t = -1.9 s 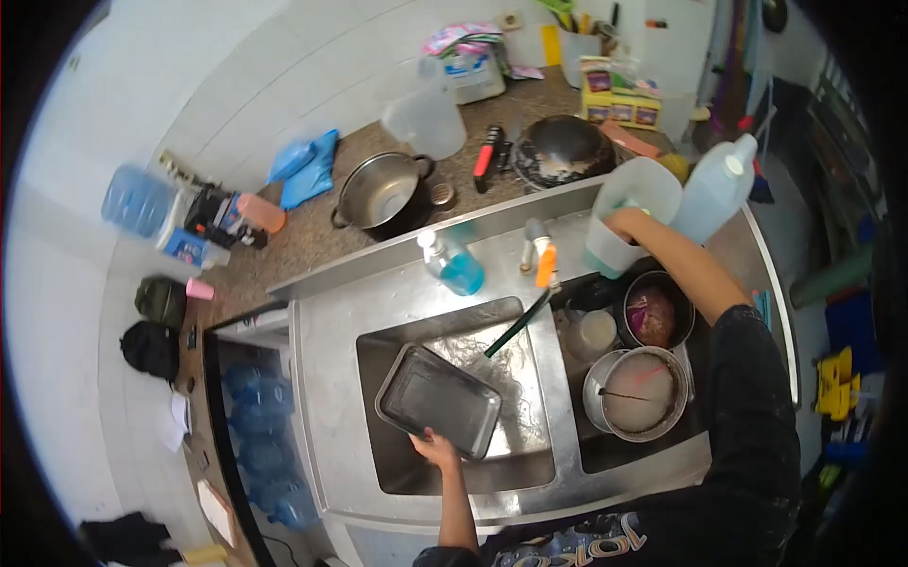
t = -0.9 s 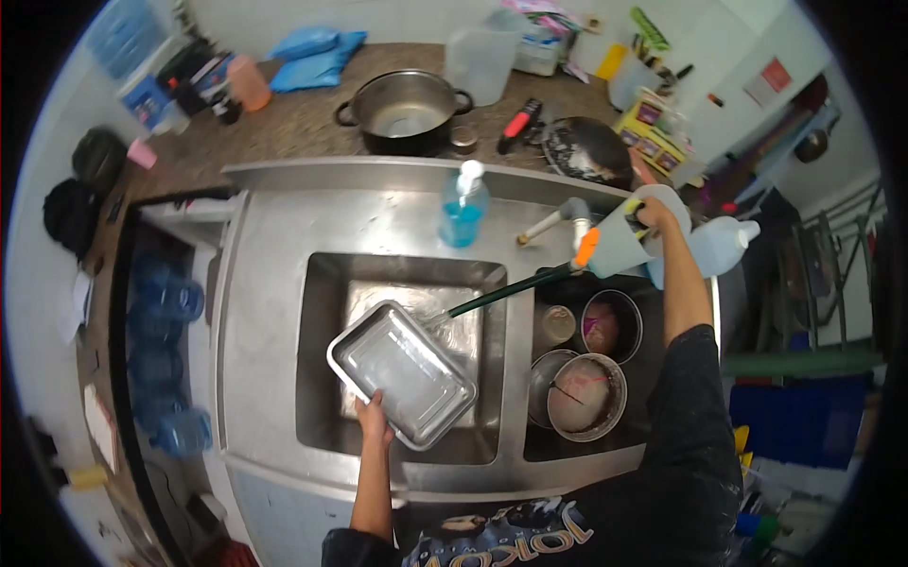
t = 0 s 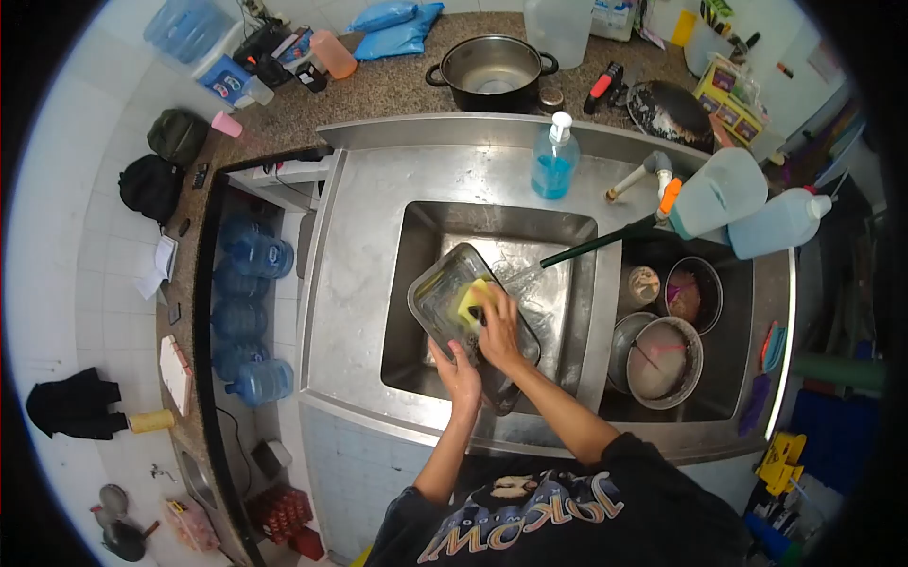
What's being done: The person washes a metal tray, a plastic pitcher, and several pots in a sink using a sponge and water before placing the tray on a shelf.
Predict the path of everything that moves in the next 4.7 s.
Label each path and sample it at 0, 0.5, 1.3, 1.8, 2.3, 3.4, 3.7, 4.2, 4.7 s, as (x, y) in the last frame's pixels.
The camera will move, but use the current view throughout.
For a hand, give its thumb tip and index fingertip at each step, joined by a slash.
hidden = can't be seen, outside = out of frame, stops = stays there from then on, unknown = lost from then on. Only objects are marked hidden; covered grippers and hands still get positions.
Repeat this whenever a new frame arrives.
rectangular metal tray: (468, 320) (471, 330) (458, 320) (457, 294) (489, 327) (498, 279) (469, 267) (498, 285) (518, 285)
yellow sponge with dark scouring side: (474, 303) (469, 325) (489, 328) (468, 361) (481, 283) hidden hidden hidden hidden
left hand: (448, 339)/(434, 328) (446, 330)/(447, 321) (426, 320)/(422, 315) (423, 313)/(417, 306) (449, 327)/(454, 331) (481, 296)/(483, 297) (462, 295)/(464, 300) (488, 306)/(481, 314) (487, 275)/(473, 256)
right hand: (484, 326)/(483, 293) (474, 345)/(468, 320) (495, 343)/(494, 327) (477, 374)/(475, 358) (488, 294)/(485, 275) (606, 270)/(608, 263) (529, 304)/(537, 303) (539, 282)/(546, 281) (559, 289)/(569, 288)

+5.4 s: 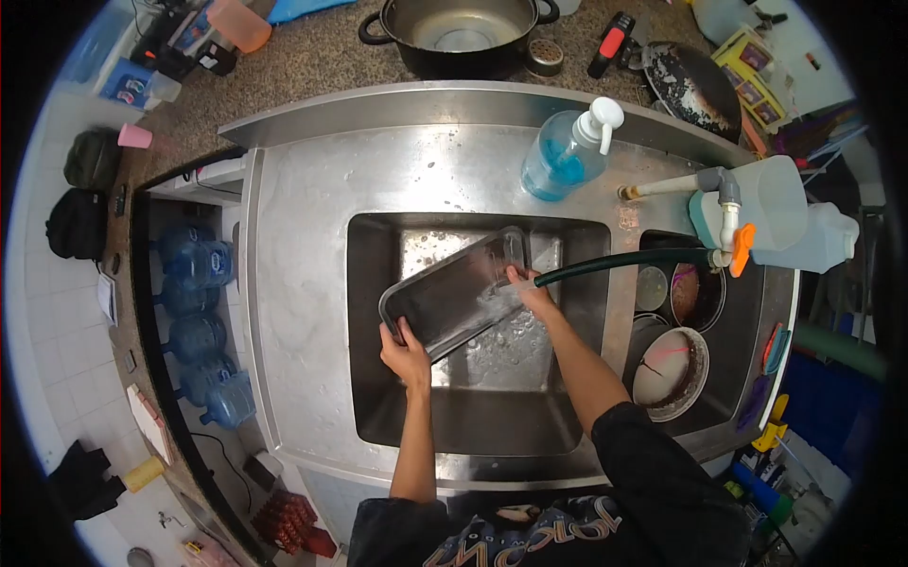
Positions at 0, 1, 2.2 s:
rectangular metal tray: (454, 295) (501, 320) (472, 423)
left hand: (403, 320)/(396, 322) (430, 320)/(407, 296) (389, 467)/(380, 479)
right hand: (509, 267)/(510, 277) (554, 333)/(556, 338) (514, 348)/(525, 320)

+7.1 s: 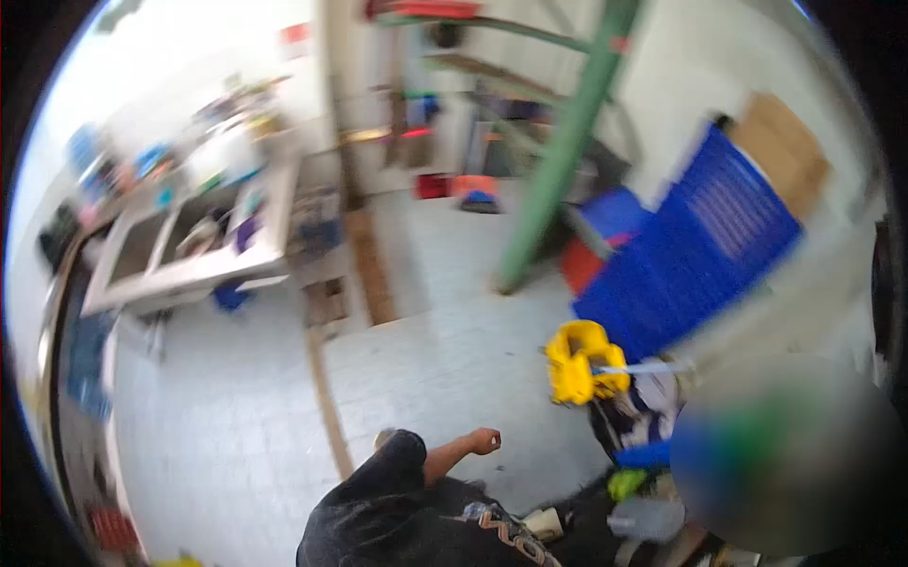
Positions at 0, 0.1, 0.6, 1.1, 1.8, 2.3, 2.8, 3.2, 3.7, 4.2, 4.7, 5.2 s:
clear plastic pitcher: hidden hidden (201, 233) (201, 233) (201, 233) (201, 233) (201, 233) (201, 233) (205, 224) (184, 197) (144, 217) (153, 258)
thin metal utensil: hidden hidden (189, 253) (189, 253) (189, 253) (193, 263) (241, 237) hidden hidden hidden hidden hidden
left hand: (483, 444)/(481, 441) (445, 439)/(443, 436) (240, 476)/(244, 480) (242, 446)/(247, 450) (139, 274)/(138, 275) (181, 250)/(181, 248) (184, 260)/(184, 259) (193, 231)/(188, 227) (202, 232)/(203, 218) (179, 204)/(179, 191) (130, 227)/(126, 223) (146, 259)/(145, 266)

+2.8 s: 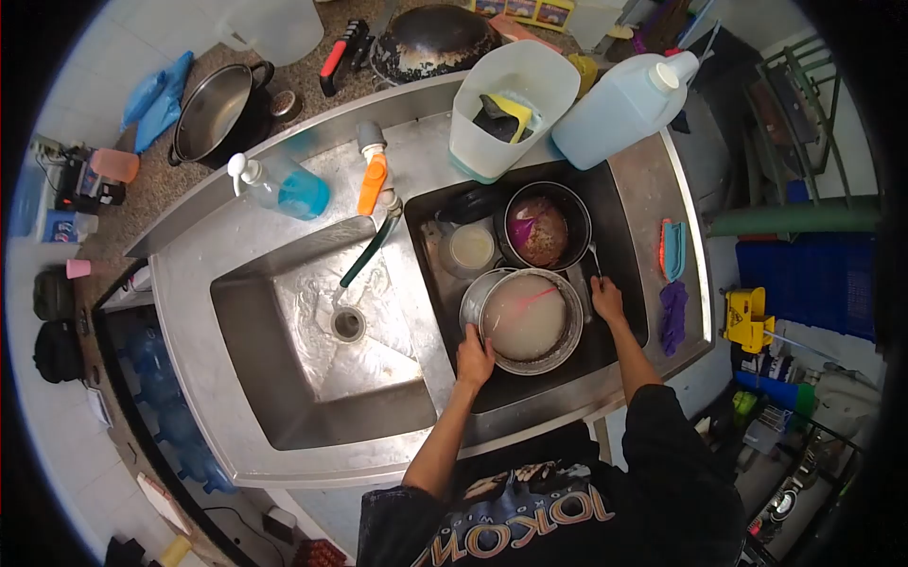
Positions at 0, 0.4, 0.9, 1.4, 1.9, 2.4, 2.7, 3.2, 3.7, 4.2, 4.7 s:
yellow sponge with dark scouring side: (505, 116) (505, 116) (505, 116) (505, 116) (505, 116) (505, 116) (505, 116) (512, 86) (520, 44) (328, 333) (278, 356)
clear plastic pitcher: (468, 249) (468, 249) (486, 234) (502, 233) (382, 348) (332, 324) (353, 306) (344, 298) (329, 306) (274, 347) (270, 343)
left hand: (490, 339)/(477, 330) (503, 281)/(469, 265) (499, 261)/(481, 224) (520, 272)/(501, 227) (375, 417)/(318, 399) (309, 329)/(311, 342) (327, 314)/(326, 327) (359, 291)/(350, 303) (346, 329)/(326, 333) (313, 378)/(312, 377) (293, 387)/(292, 381)
right hand: (593, 275)/(598, 280) (581, 275)/(586, 268) (590, 278)/(594, 272) (560, 247)/(559, 237) (429, 355)/(432, 354) (352, 356)/(349, 351) (384, 256)/(378, 255) (513, 148)/(523, 135) (491, 57)/(510, 34) (324, 308)/(314, 323) (277, 347)/(275, 339)

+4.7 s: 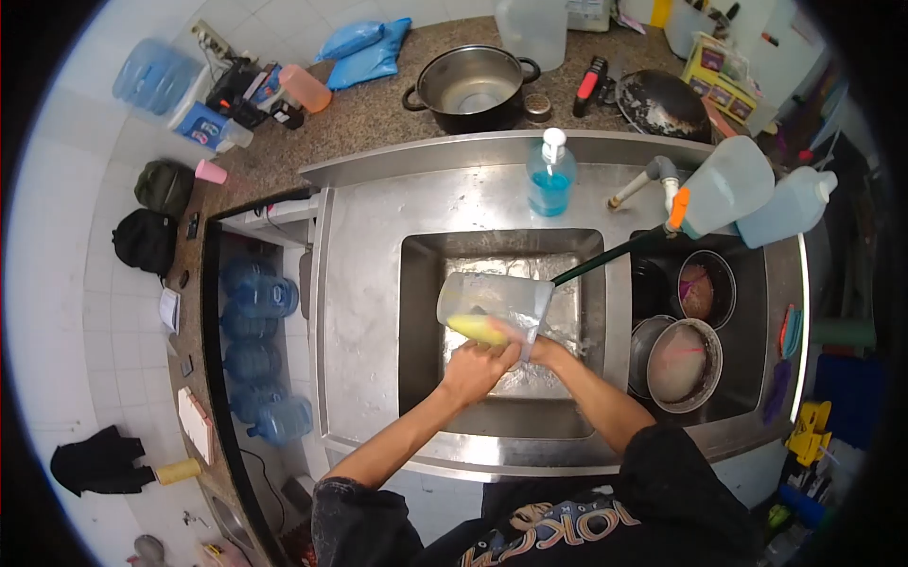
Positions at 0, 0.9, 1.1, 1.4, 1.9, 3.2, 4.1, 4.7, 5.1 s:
yellow sponge with dark scouring side: (478, 329) (491, 319) (503, 335) (482, 314) (489, 325) (509, 332) (481, 335) (451, 348) (540, 377)
clear plastic pitcher: (494, 312) (531, 327) (533, 330) (537, 340) (529, 339) (514, 332) (517, 353) (487, 373) (489, 355)
left hand: (507, 360)/(509, 355) (520, 390)/(521, 388) (509, 393)/(506, 396) (512, 405)/(510, 408) (516, 408)/(521, 403) (487, 341)/(457, 309) (493, 345)/(454, 328) (489, 394)/(440, 347) (498, 354)/(429, 338)
right hand: (490, 319)/(480, 312) (501, 346)/(500, 316) (528, 330)/(513, 312) (522, 341)/(506, 320) (528, 322)/(500, 305) (503, 327)/(482, 312) (505, 347)/(502, 321) (506, 392)/(501, 353) (558, 362)/(530, 347)

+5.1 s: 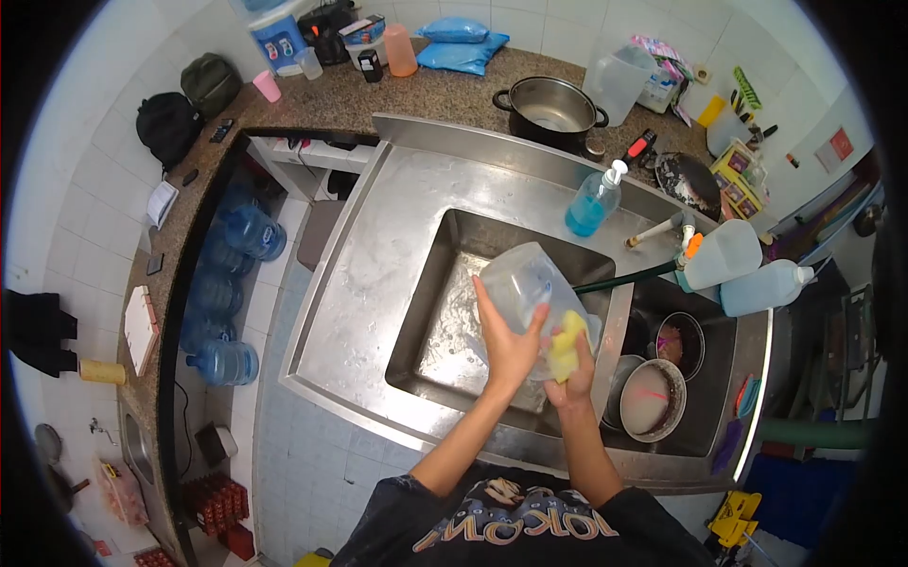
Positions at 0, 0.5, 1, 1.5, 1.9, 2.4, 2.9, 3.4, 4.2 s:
yellow sponge with dark scouring side: (566, 344) (539, 364) (509, 281) (524, 294) (524, 280) (540, 305) (531, 318) (526, 353) (611, 397)
clear plastic pitcher: (536, 308) (496, 317) (505, 342) (509, 335) (497, 334) (523, 333) (573, 347) (540, 329) (484, 324)
left hand: (546, 307)/(483, 280) (435, 328)/(455, 346) (473, 344)/(475, 381) (484, 346)/(482, 381) (515, 362)/(502, 389) (500, 337)/(492, 371) (500, 330)/(503, 364) (509, 306)/(511, 340) (461, 331)/(459, 322)
right hand: (589, 330)/(567, 314) (544, 342)/(533, 348) (511, 305)/(518, 281) (515, 318)/(524, 306) (515, 285)/(523, 272) (534, 314)/(539, 307) (541, 313)/(531, 309) (545, 335)/(522, 329) (630, 383)/(605, 379)

